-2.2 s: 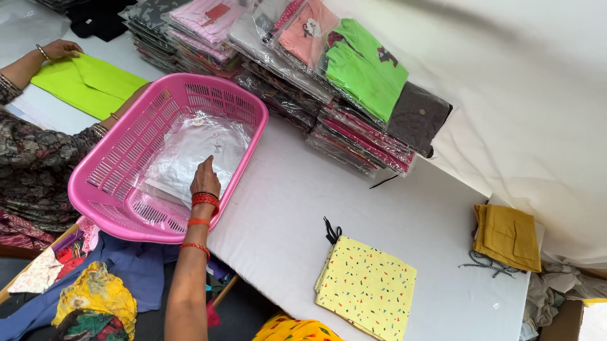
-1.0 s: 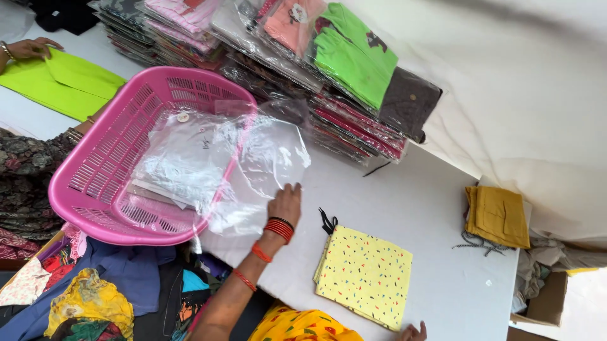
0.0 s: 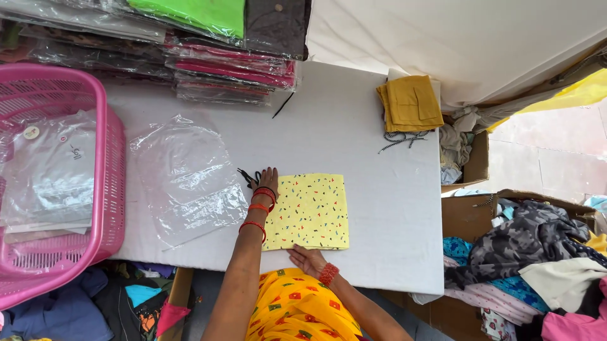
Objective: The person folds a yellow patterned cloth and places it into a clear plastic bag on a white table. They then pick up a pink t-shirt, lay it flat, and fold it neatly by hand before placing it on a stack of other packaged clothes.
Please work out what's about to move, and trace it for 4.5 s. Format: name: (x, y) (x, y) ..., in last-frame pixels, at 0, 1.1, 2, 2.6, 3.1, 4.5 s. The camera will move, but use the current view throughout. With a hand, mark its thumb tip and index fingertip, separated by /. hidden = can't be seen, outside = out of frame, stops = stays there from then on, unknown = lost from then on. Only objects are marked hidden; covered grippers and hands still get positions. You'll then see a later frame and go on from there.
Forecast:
yellow patterned cloth: (305, 211) (297, 156) (296, 179) (295, 181) (301, 180) (324, 193)
clear plastic bag: (186, 182) (186, 182) (186, 182) (186, 182) (188, 169) (231, 181)
left hand: (277, 193)/(276, 170) (287, 185)/(283, 180) (324, 241)/(317, 218) (233, 225)/(217, 205) (221, 202)/(218, 198) (293, 211)/(295, 207)
right hand: (299, 244)/(298, 243) (336, 171)/(331, 167) (296, 214)/(309, 202) (309, 225)/(313, 202) (331, 204)/(332, 192) (352, 221)/(351, 209)

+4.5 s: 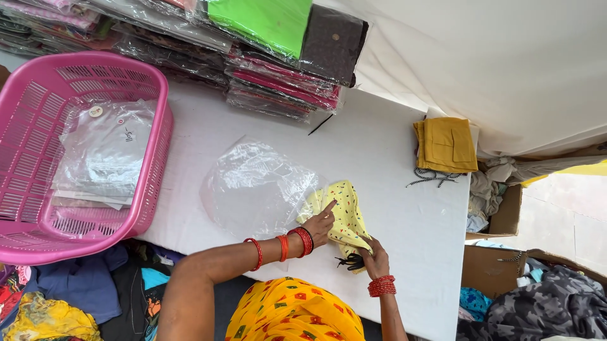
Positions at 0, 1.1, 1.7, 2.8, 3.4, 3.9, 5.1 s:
yellow patterned cloth: (340, 215) (353, 205) (325, 209) (313, 234) (319, 234) (321, 232) (302, 208)
clear plastic bag: (258, 188) (258, 195) (252, 188) (255, 189) (259, 192) (263, 187) (290, 189)
left hand: (306, 228)/(308, 224) (302, 241)/(297, 223) (281, 226)/(289, 214) (290, 223)/(300, 204) (298, 226)/(317, 203) (304, 216)/(315, 191) (310, 233)/(326, 211)
right hand: (361, 248)/(362, 236) (387, 230)/(384, 216) (355, 238)/(351, 223) (344, 271)/(327, 256) (359, 261)/(338, 247) (360, 261)/(341, 252) (336, 249)/(323, 231)

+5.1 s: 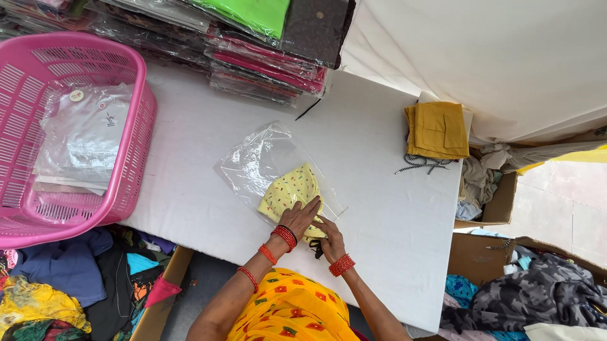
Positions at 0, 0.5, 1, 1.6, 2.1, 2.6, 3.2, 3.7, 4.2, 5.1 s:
yellow patterned cloth: (293, 197) (269, 174) (258, 163) (270, 176) (285, 182) (296, 185) (295, 181) (298, 176) (304, 184) (288, 177)
clear plastic bag: (278, 178) (272, 174) (266, 169) (276, 181) (290, 186) (299, 189) (300, 188) (304, 185) (308, 193) (294, 190)
left hand: (300, 223)/(317, 201) (302, 224)/(316, 204) (309, 227)/(319, 209) (317, 232)/(336, 217) (316, 239)/(334, 215) (326, 243)/(344, 223) (329, 247)/(345, 224) (294, 214)/(292, 197) (250, 200)/(242, 196) (244, 170)/(238, 167)
right hand: (326, 239)/(313, 221) (303, 196)/(296, 187) (288, 188)/(279, 174) (306, 207)/(307, 188) (324, 198)/(332, 182) (326, 216)/(345, 202) (308, 211)/(309, 195) (292, 216)/(293, 193) (280, 207)/(276, 186) (272, 213)/(264, 195)

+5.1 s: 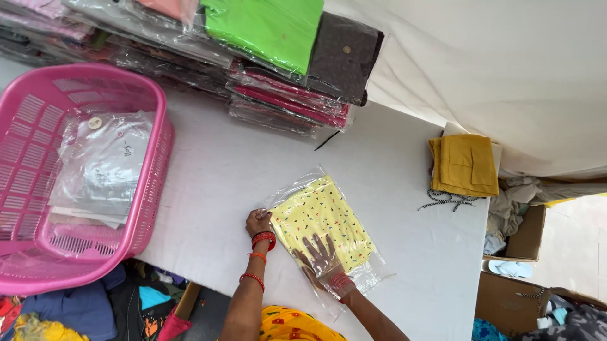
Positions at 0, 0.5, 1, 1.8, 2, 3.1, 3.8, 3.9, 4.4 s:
yellow patterned cloth: (321, 227) (322, 236) (313, 226) (324, 230) (322, 238) (322, 238) (323, 241) stops
clear plastic bag: (324, 237) (325, 247) (319, 240) (323, 240) (320, 246) stops
left hand: (273, 213)/(266, 210) (310, 255)/(307, 233) (312, 313)/(326, 291) (280, 294)/(284, 289) (269, 270)/(262, 262) (284, 294)/(283, 281) (272, 281)/(271, 257) (273, 285)/(275, 262) (270, 283)/(276, 272)
right hand: (304, 266)/(296, 246) (313, 241)/(317, 218) (305, 234)/(308, 211) (358, 308)/(362, 297) (376, 281)/(379, 279) (360, 302)/(362, 287) (368, 299)/(370, 288) (369, 300)/(369, 292) (375, 294)/(376, 285)

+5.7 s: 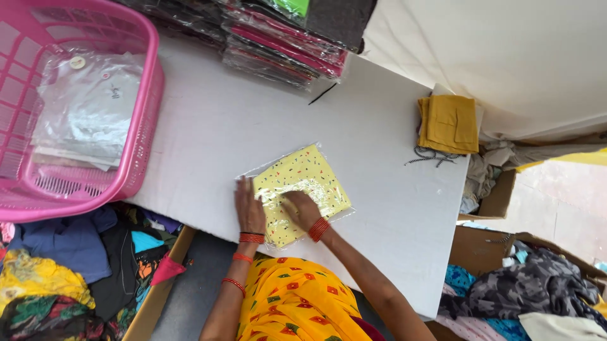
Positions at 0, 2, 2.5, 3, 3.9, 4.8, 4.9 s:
yellow patterned cloth: (297, 194) (277, 188) stops
clear plastic bag: (297, 195) (276, 184) stops
packaged bright green shirt: (289, 6) (289, 6) outside outside outside outside outside
left hand: (261, 198)/(251, 177) (229, 175)/(216, 163) (195, 18)/(192, 11) outside outside outside outside
right hand: (283, 206)/(284, 195) (330, 184)/(343, 178) outside outside outside (274, 15)/outside (271, 15)/outside

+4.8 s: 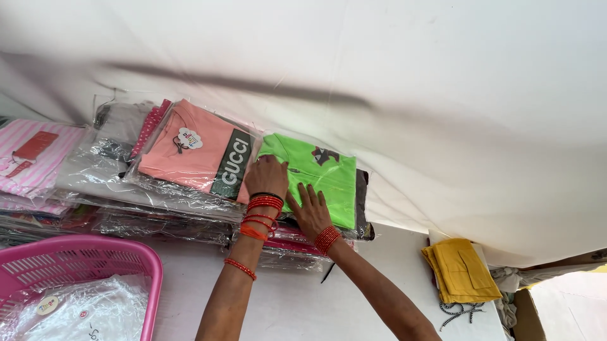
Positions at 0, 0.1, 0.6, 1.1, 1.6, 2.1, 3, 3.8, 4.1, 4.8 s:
yellow patterned cloth: outside outside outside outside outside outside outside outside outside (330, 340)
packaged pink Gucci t-shirt: (196, 152) (196, 152) (196, 152) (196, 152) (200, 148) (167, 133) (137, 125) (142, 154) stops
left hand: (287, 162)/(270, 160) (301, 157)/(287, 134) (297, 166)/(275, 149) (177, 148)/(137, 128) (167, 151)/(124, 149) (123, 125)/(100, 125) (152, 117)/(132, 98) outside outside (256, 337)/(244, 318)
right hand: (296, 209)/(287, 188) (293, 209)/(288, 189) (300, 222)/(288, 192) (289, 210)/(293, 177) (226, 218)/(227, 176) (201, 204)/(194, 169) (177, 193)/(174, 160) outside outside (363, 319)/(360, 294)

